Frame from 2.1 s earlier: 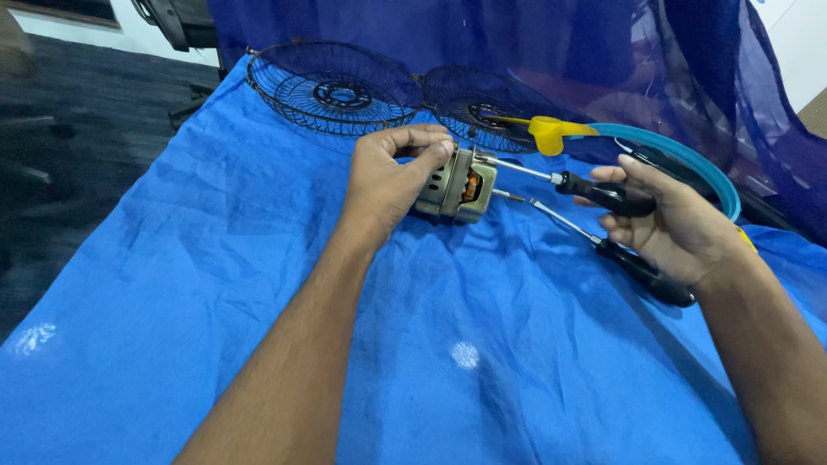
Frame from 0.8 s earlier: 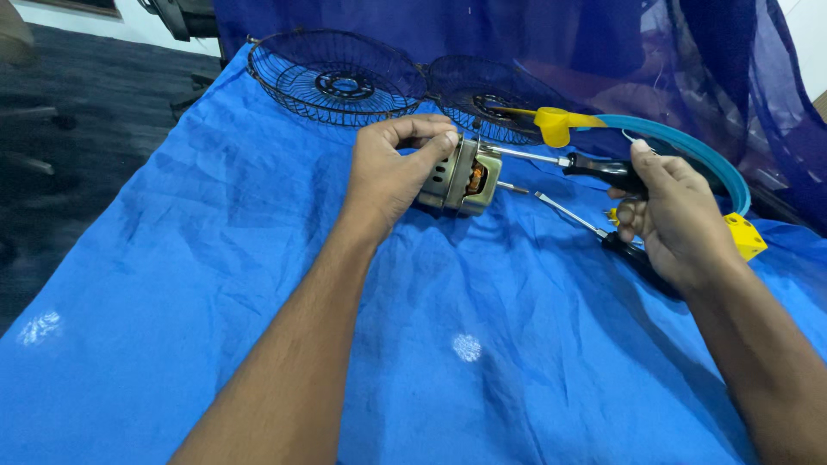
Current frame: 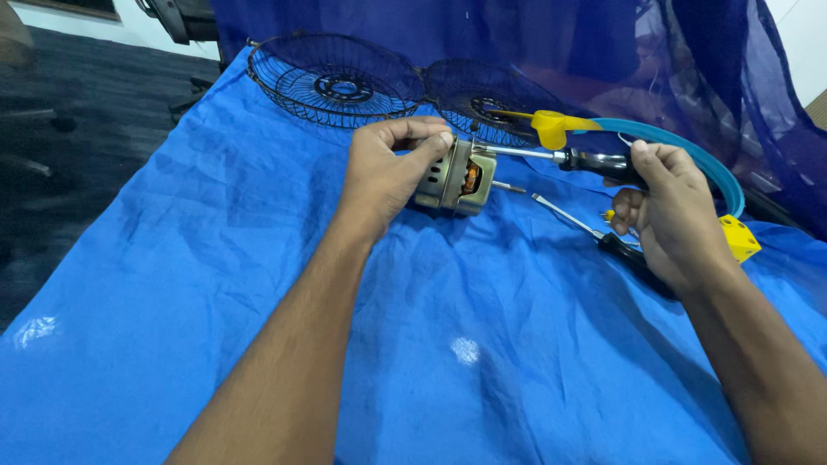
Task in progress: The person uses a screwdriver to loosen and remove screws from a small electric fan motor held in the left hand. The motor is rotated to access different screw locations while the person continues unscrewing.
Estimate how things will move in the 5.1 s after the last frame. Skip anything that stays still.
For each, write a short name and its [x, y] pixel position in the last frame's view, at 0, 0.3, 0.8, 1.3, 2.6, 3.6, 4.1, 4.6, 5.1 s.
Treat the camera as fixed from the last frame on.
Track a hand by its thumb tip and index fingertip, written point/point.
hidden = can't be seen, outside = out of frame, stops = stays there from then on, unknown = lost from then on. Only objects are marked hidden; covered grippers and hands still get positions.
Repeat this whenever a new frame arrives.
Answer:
black-handled screwdriver: [574, 159] [572, 158] [566, 157] [573, 152] [573, 158] [570, 163] [567, 157] [567, 150] [573, 142]
right hand: [643, 147]/[630, 159] [645, 154]/[626, 161] [643, 143]/[630, 160] [660, 139]/[634, 164] [647, 149]/[638, 149] [656, 138]/[618, 163] [654, 145]/[615, 167] [656, 145]/[634, 144] [657, 135]/[651, 142]

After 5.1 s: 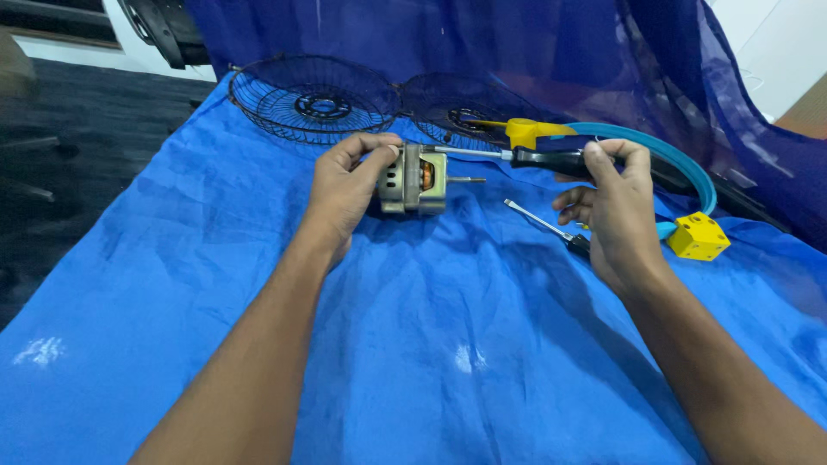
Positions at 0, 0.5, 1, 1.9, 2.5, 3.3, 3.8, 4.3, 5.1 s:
small metal fan motor: [411, 180] [410, 182] [413, 186] [412, 191] [426, 199] [431, 195] [429, 192] [400, 165] [422, 170]
black-handled screwdriver: [521, 158] [520, 159] [521, 163] [523, 175] [488, 177] [519, 141] [500, 149] [510, 147] [504, 156]
left hand: [391, 150]/[401, 145] [393, 150]/[402, 148] [395, 157]/[402, 149] [398, 160]/[407, 153] [403, 173]/[413, 163] [416, 184]/[404, 165] [408, 171]/[394, 157] [367, 156]/[365, 163] [388, 156]/[382, 152]
right hand: [594, 148]/[592, 155] [601, 140]/[581, 163] [598, 143]/[589, 169] [596, 146]/[586, 185] [567, 153]/[580, 143] [579, 157]/[548, 178] [566, 161]/[548, 164] [581, 149]/[580, 143] [585, 153]/[581, 142]

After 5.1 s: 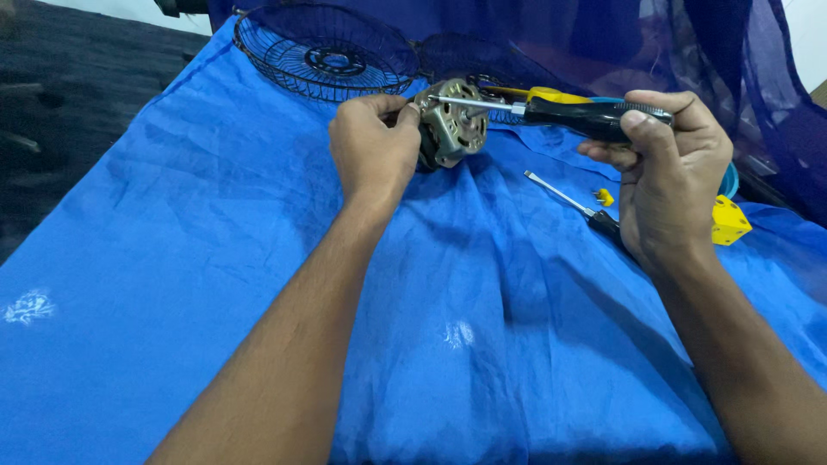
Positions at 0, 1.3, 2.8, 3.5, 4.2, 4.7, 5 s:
small metal fan motor: [447, 124] [434, 130] [433, 133] [434, 132] [435, 132] [439, 129] [441, 129]
black-handled screwdriver: [543, 112] [538, 129] [536, 136] [530, 159] [529, 165] stops
left hand: [411, 105]/[404, 101] [407, 107]/[405, 83] [411, 115]/[411, 88] [413, 116]/[407, 93] [414, 113]/[409, 102] stops
right hand: [637, 113]/[632, 101] [617, 126]/[631, 118] [619, 130]/[635, 129] [548, 180]/[555, 185] [554, 173]/[562, 191] [563, 165]/[556, 196] [549, 184]/[557, 193]

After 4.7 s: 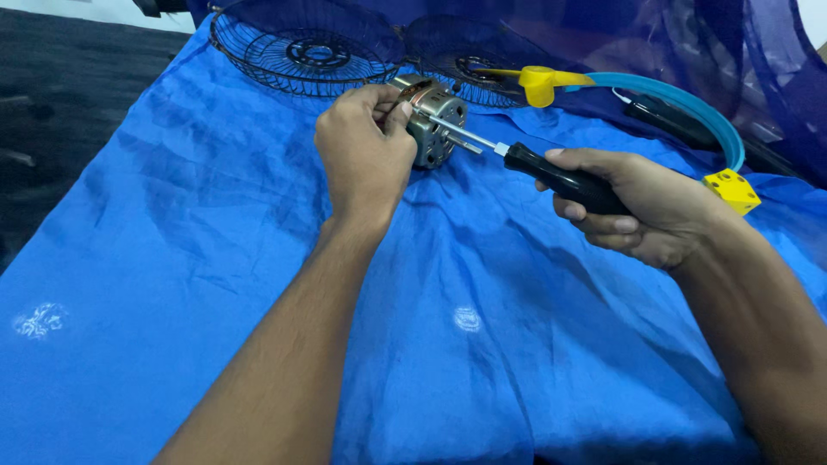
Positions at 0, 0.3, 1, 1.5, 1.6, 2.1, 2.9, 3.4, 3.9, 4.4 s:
right hand: [559, 153]/[554, 186] [545, 173]/[554, 182] [523, 192]/[531, 200] [542, 177]/[538, 194] [536, 165]/[524, 195] [539, 180]/[528, 170] [552, 161]/[534, 162] [547, 185]/[547, 154] [554, 184]/[561, 164] [563, 180]/[567, 160]

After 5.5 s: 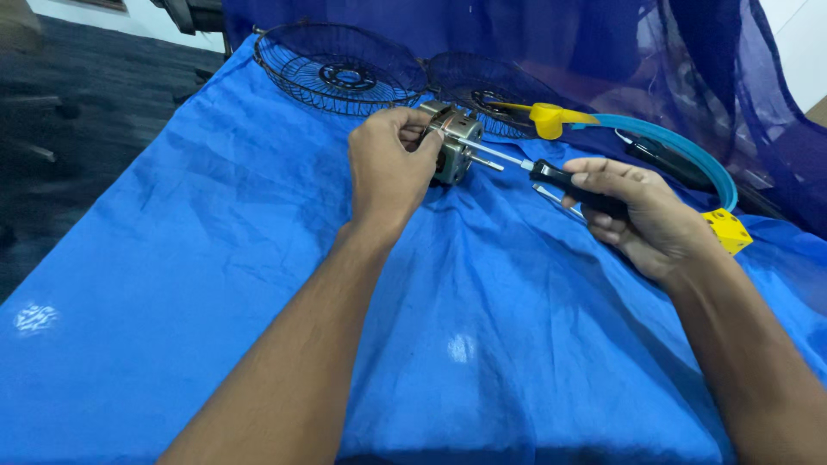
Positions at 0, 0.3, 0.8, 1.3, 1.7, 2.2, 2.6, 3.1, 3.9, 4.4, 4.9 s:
black-handled screwdriver: [545, 172] [542, 174] [541, 175] [539, 175] [540, 169] [549, 167] [549, 169] [546, 169] [543, 179] [541, 180] [539, 187]
left hand: [437, 129]/[432, 119] [433, 128]/[430, 101] [430, 126]/[420, 103] [429, 125]/[397, 100] [435, 127]/[404, 101] [431, 129]/[406, 106] [437, 129]/[411, 113] stops
right hand: [584, 179]/[571, 171] [583, 163]/[564, 182] [594, 161]/[563, 187] [591, 162]/[556, 183] [568, 195]/[563, 177] [588, 181]/[585, 182] [568, 199]/[579, 175] [576, 182]/[577, 164] [576, 180]/[563, 165] [575, 180]/[561, 166] [567, 186]/[549, 176]

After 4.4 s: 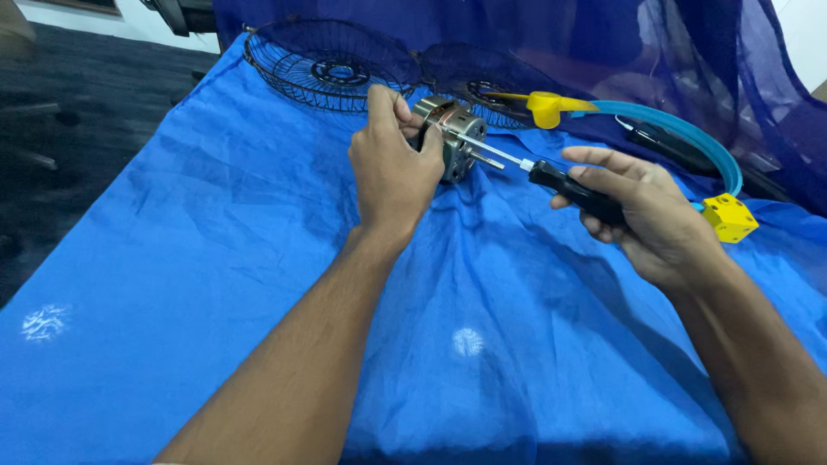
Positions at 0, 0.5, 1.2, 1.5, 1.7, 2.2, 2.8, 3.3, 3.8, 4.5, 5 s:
left hand: [434, 126]/[403, 114] [435, 124]/[405, 111] [443, 127]/[411, 115] [442, 125]/[413, 117] [441, 125]/[414, 117] [440, 125]/[412, 120] [437, 122]/[412, 122] [432, 125]/[409, 124] [434, 126]/[409, 124] [435, 128]/[413, 118] [437, 123]/[432, 115]
right hand: [578, 171]/[564, 158] [570, 178]/[552, 168] [573, 189]/[558, 185] [585, 178]/[567, 168] [583, 176]/[561, 184] [580, 160]/[550, 182] [577, 178]/[544, 177] [569, 175]/[544, 176] [577, 174]/[563, 170] [573, 181]/[562, 175] [593, 205]/[585, 162]

